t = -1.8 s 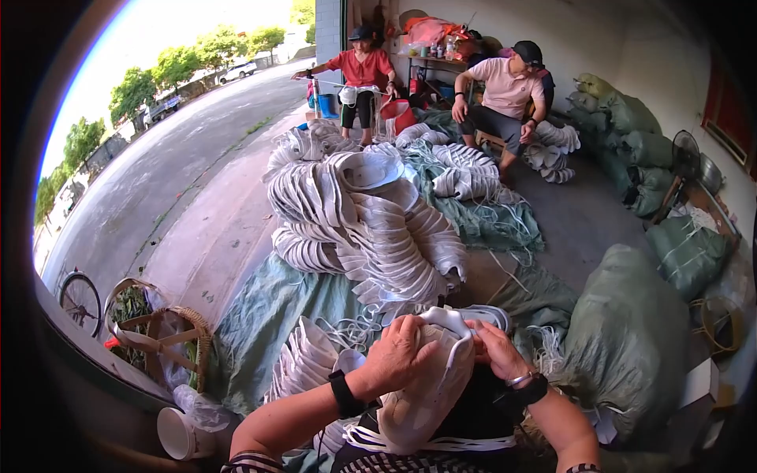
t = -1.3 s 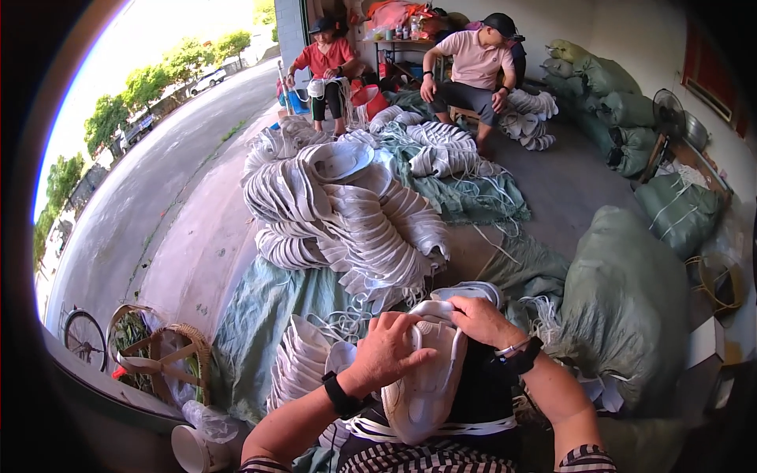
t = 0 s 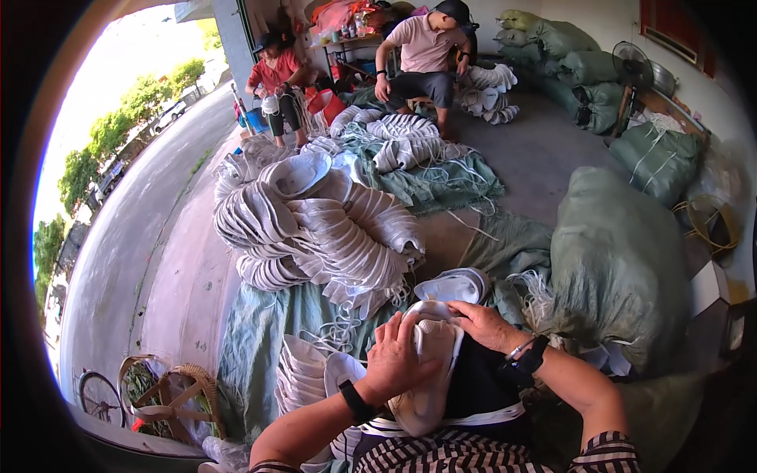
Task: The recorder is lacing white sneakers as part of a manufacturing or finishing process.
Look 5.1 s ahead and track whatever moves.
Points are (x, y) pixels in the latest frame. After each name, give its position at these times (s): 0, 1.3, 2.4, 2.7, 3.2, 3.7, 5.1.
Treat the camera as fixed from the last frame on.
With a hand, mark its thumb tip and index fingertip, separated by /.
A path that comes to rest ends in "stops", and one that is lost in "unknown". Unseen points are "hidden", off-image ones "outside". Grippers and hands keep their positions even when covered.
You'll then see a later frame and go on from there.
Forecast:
white sneaker upper: (426, 369) (422, 346) (422, 346) (422, 346) (422, 346) (422, 346) (429, 351)
white shoelace: hidden (512, 410) (476, 359) (475, 367) (473, 384) (470, 404) (442, 375)
left hand: (437, 364)/(417, 314) (469, 404)/(479, 377) (416, 381)/(417, 384) (466, 380)/(463, 379) (463, 393)/(459, 389) (458, 399)/(452, 399) (423, 372)/(408, 368)
right hand: (455, 321)/(448, 302) (544, 397)/(535, 392) (595, 321)/(600, 316) (445, 369)/(436, 355) (517, 364)/(516, 354) (477, 405)/(472, 401) (451, 375)/(455, 373)

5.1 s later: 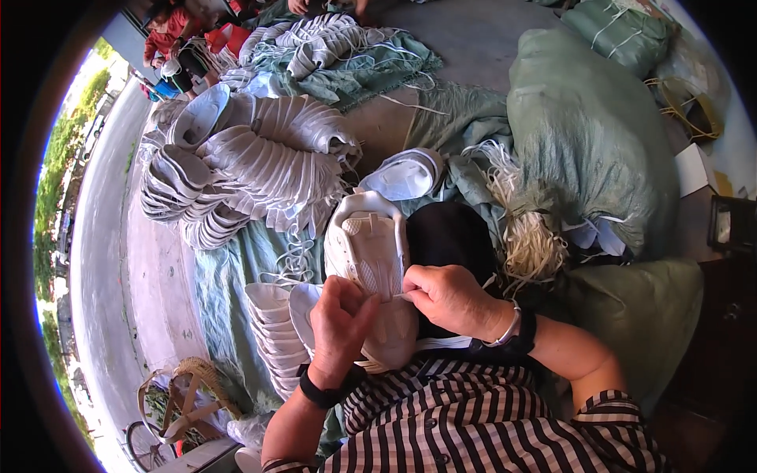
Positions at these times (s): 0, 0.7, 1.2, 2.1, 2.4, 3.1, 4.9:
white shoelace: (397, 297) (399, 294) (371, 290) (391, 294) stops
left hand: (375, 298)/(356, 297) (369, 310)/(374, 294) (374, 310)/(373, 304) (373, 307)/(374, 299) (377, 310)/(382, 298) (375, 297)/(379, 291) (201, 279)/(205, 275)
right hand: (408, 295)/(412, 292) (402, 297)/(400, 288) (381, 269)/(372, 255) (409, 284)/(404, 275) (399, 294)/(400, 289) (400, 296)/(395, 284) (562, 204)/(557, 201)

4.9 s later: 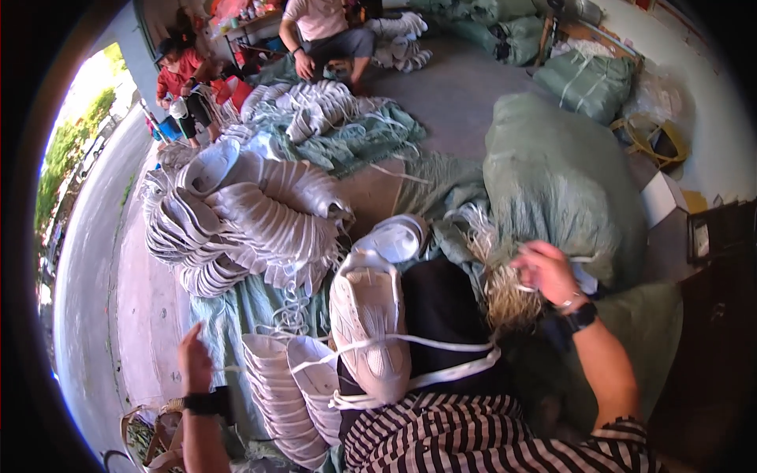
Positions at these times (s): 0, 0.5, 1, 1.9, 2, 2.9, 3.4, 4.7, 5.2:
white sneaker upper: (370, 325) (362, 311) (359, 316) (355, 306) (355, 303) (341, 305) (349, 306) (373, 327) (370, 329)
left hand: (196, 327)/(199, 325) (391, 334)/(384, 334) (387, 344)/(384, 339) (385, 344)/(384, 338) (367, 326)/(369, 312) (354, 338)/(357, 335) (374, 343)/(366, 341) (366, 358)/(366, 359) (362, 361)/(360, 367)
right hand: (526, 252)/(521, 250) (404, 341)/(407, 339) (404, 342)/(408, 340) (395, 340)/(387, 332) (395, 339)/(389, 333) (385, 342)/(384, 338) (393, 336)/(391, 335) (405, 359)/(406, 357) (367, 313)/(361, 322)

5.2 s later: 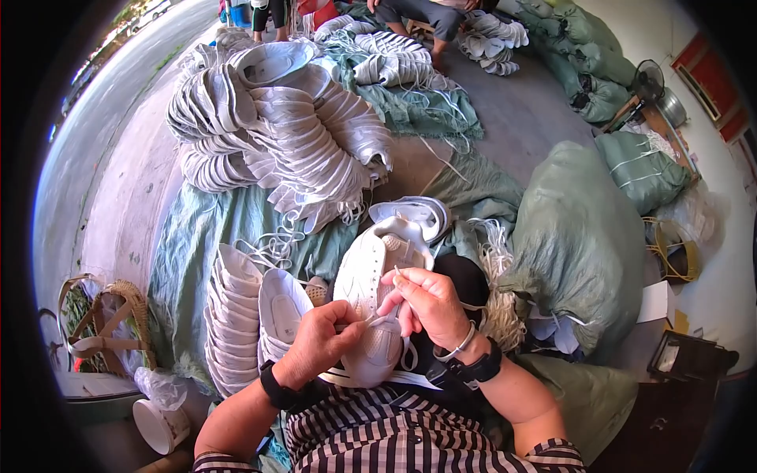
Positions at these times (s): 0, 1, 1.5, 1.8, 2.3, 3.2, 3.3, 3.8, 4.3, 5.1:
white sneaker upper: (378, 296) (384, 290) (388, 288) (387, 282) (384, 284) (391, 279) (393, 275) (382, 283) (389, 301) (385, 296)
white shoelace: (381, 315) (385, 317) (397, 320) (394, 313) (398, 314) (408, 301) (406, 299) (426, 280) (423, 296) (453, 256)
left hand: (363, 326)/(356, 330) (369, 325)/(362, 329) (377, 322)/(371, 325) (386, 319)/(373, 320) (382, 319)/(372, 314) (387, 314)/(386, 308) (387, 314)/(385, 309) (388, 311)/(382, 304) (413, 260)/(422, 263) (383, 334)/(395, 267)
right hand: (398, 280)/(382, 287) (396, 304)/(383, 317) (409, 309)/(394, 315) (399, 310)/(387, 315) (407, 305)/(395, 313) (399, 307)/(408, 309) (399, 305)/(407, 307) (444, 245)/(447, 249) (449, 222)/(431, 233) (524, 176)/(512, 184)

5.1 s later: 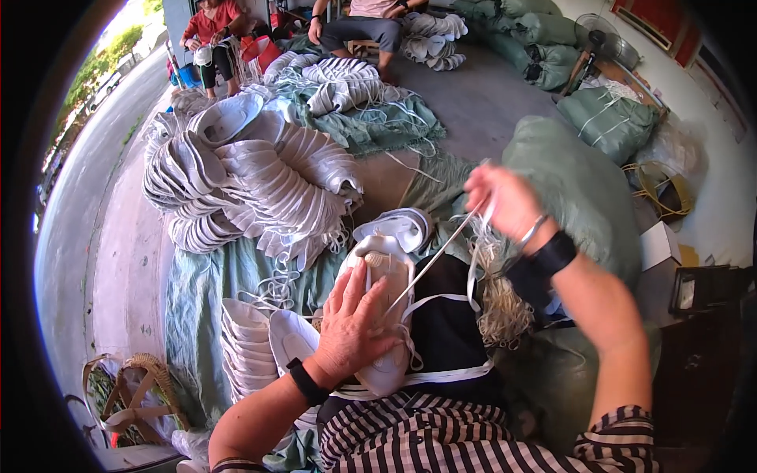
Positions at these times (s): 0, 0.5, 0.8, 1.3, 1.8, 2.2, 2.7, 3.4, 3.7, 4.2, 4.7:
white shoelace: (438, 258) (518, 264) (574, 267) (431, 305) (399, 314) (401, 315) (405, 331) (411, 325) (411, 320) (403, 317) (425, 286)
left hand: (389, 345)/(384, 281) (398, 337)/(410, 282) (451, 319)/(455, 313) (423, 307)/(425, 300) (364, 339)/(366, 335) (379, 339)/(369, 336) (389, 338)/(383, 338) (389, 339)/(398, 327) (392, 339)/(394, 336) (393, 343)/(395, 334) (378, 358)/(374, 334)

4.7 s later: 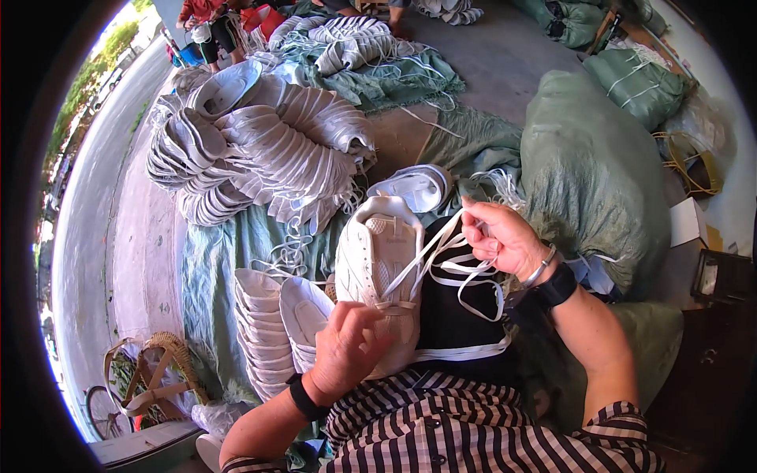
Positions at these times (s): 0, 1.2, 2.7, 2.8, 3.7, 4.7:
white shoelace: (432, 254) (413, 291) (354, 263) (357, 283) (387, 298) (410, 300)
left hand: (382, 334)/(375, 309) (383, 329)/(387, 313) (267, 231)/(281, 244) (256, 237)/(267, 246) (99, 315)/(101, 311) (365, 301)/(366, 309)
right hand: (467, 197)/(468, 222) (453, 271)/(489, 266) (415, 322)/(407, 300) (415, 309)/(408, 301) (673, 266)/(668, 254) (471, 285)/(459, 277)

